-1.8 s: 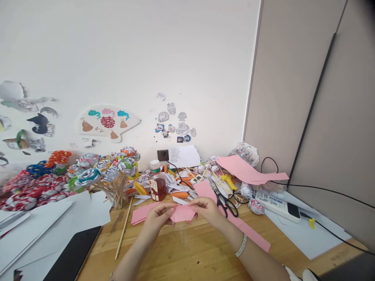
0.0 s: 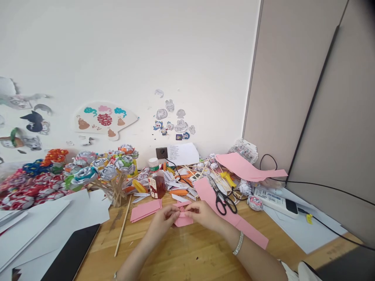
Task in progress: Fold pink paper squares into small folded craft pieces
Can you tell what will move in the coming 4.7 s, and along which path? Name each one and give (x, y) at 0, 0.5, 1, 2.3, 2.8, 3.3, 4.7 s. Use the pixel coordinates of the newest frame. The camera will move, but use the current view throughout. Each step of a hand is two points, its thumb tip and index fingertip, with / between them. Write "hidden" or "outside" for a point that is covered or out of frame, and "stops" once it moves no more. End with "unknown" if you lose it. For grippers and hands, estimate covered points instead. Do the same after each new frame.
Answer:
pink paper piece with folded corners: (183, 219) (184, 219) (184, 219) (184, 221) (184, 224) (184, 226) (182, 210)
left hand: (182, 212)/(182, 214) (183, 212)/(182, 216) (182, 211)/(178, 219) (181, 214)/(176, 224) (182, 217)/(178, 228) (180, 218)/(183, 204) (176, 205)/(173, 209)
right hand: (184, 214)/(182, 215) (185, 212)/(184, 215) (185, 213)/(185, 216) (189, 212)/(190, 216) (189, 214)/(191, 220) (191, 215)/(193, 219) (187, 210)/(186, 212)

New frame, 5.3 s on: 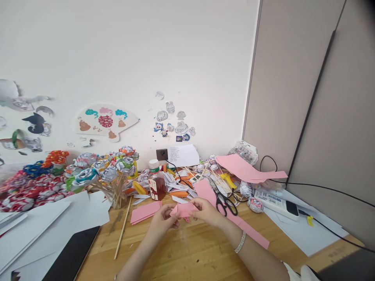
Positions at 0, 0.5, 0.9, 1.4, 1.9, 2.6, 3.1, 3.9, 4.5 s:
pink paper piece with folded corners: (184, 210) (184, 211) (183, 211) (182, 214) (183, 215) (185, 219) (184, 219) (185, 222) (186, 221)
left hand: (182, 211)/(178, 212) (180, 209)/(182, 209) (179, 210)/(181, 205) (179, 208)/(180, 212) (181, 213)/(179, 214) (183, 216)/(182, 219) stops
right hand: (188, 214)/(187, 210) (190, 208)/(185, 208) (190, 207)/(186, 204) (190, 210)/(183, 211) (188, 212)/(184, 217) (186, 214)/(186, 219) (185, 215)/(186, 219) (184, 218)/(191, 225) (186, 216)/(190, 225)

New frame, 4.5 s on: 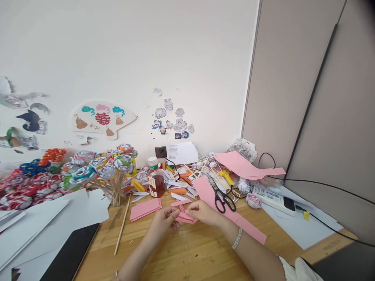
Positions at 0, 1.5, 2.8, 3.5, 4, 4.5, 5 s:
pink paper piece with folded corners: (185, 218) (185, 221) (181, 211) (181, 207) (181, 209) (182, 210) (183, 213)
left hand: (182, 210)/(181, 216) (181, 213)/(182, 221) (176, 205)/(174, 211) (175, 203)/(174, 209) (179, 208)/(178, 209) (178, 209)/(180, 207) (179, 212)/(179, 211)
right hand: (185, 212)/(189, 221) (183, 217)/(188, 222) (187, 210)/(183, 210) (188, 205)/(184, 205) (186, 209)/(183, 212) (186, 210)/(180, 209) (187, 208)/(182, 214)

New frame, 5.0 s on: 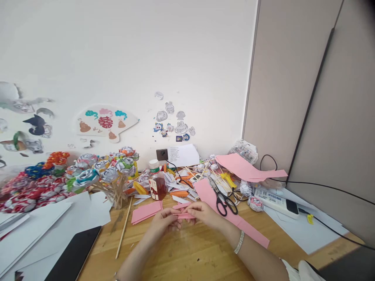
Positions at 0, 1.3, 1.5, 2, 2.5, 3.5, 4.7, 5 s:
pink paper piece with folded corners: (185, 216) (182, 215) (181, 214) (180, 212) (180, 211) (180, 214) (187, 226) (184, 230)
left hand: (181, 215)/(180, 214) (177, 207)/(175, 211) (176, 206)/(175, 212) (173, 204)/(171, 212) (176, 206)/(174, 211) (179, 208)/(176, 214) (190, 224)/(191, 239) (191, 219)/(189, 236)
right hand: (188, 211)/(184, 217) (184, 218)/(187, 222) (183, 218)/(185, 223) (185, 214)/(187, 225) (187, 209)/(187, 222) (185, 215)/(186, 226) (184, 217)/(188, 219) (186, 212)/(188, 221)

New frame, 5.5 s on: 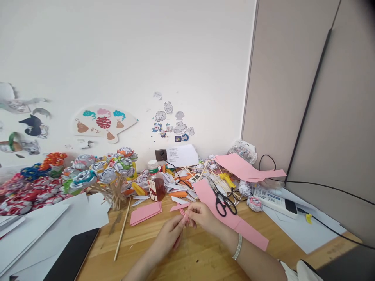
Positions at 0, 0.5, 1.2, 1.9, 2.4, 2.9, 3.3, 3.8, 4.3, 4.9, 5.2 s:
pink paper piece with folded corners: (182, 229) (182, 223) (182, 223) (183, 223) (183, 222) (182, 225) (183, 224) (184, 226) (185, 220) (184, 212) (184, 212)
left hand: (188, 217)/(191, 229) (186, 216)/(186, 228) (184, 219)/(184, 230) (184, 220)/(184, 231) (183, 221)/(183, 231) (182, 222)/(183, 230) (181, 223)/(182, 233) (186, 224)/(184, 235) (184, 221)/(179, 233) (182, 216)/(175, 223) (180, 215)/(171, 222)
right hand: (186, 211)/(187, 219) (186, 215)/(185, 220) (186, 218)/(186, 224) (185, 220)/(187, 223) (185, 220)/(188, 224) (185, 222)/(186, 224) (184, 223)/(188, 226) (186, 224)/(189, 228) (190, 216)/(191, 222) (193, 206)/(197, 214) (194, 204)/(199, 213)

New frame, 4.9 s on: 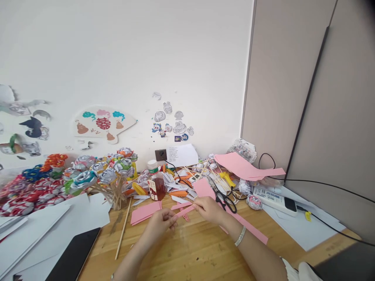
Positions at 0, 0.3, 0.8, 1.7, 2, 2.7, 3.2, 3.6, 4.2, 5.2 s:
pink paper piece with folded corners: (184, 212) (183, 211) (180, 208) (174, 218) (178, 211) (175, 210) stops
pink paper rectangle: (146, 212) (146, 212) (146, 212) (146, 212) (146, 212) (146, 212) (149, 211) (152, 196) (177, 216) (181, 213)
left hand: (182, 215)/(175, 222) (180, 214)/(171, 222) (177, 208)/(169, 219) (177, 207)/(178, 218) (178, 211)/(172, 207) (149, 216)/(150, 217) (146, 209)/(148, 217) (149, 198)/(151, 201) (180, 211)/(178, 218) (185, 218)/(187, 220)
right hand: (193, 205)/(197, 213) (194, 203)/(199, 212) (194, 202)/(199, 212) (185, 215)/(183, 211) (185, 216)/(181, 210) (186, 214)/(181, 210) (186, 215)/(182, 215) (186, 213)/(181, 212) (189, 207)/(182, 198) (188, 211)/(190, 209)

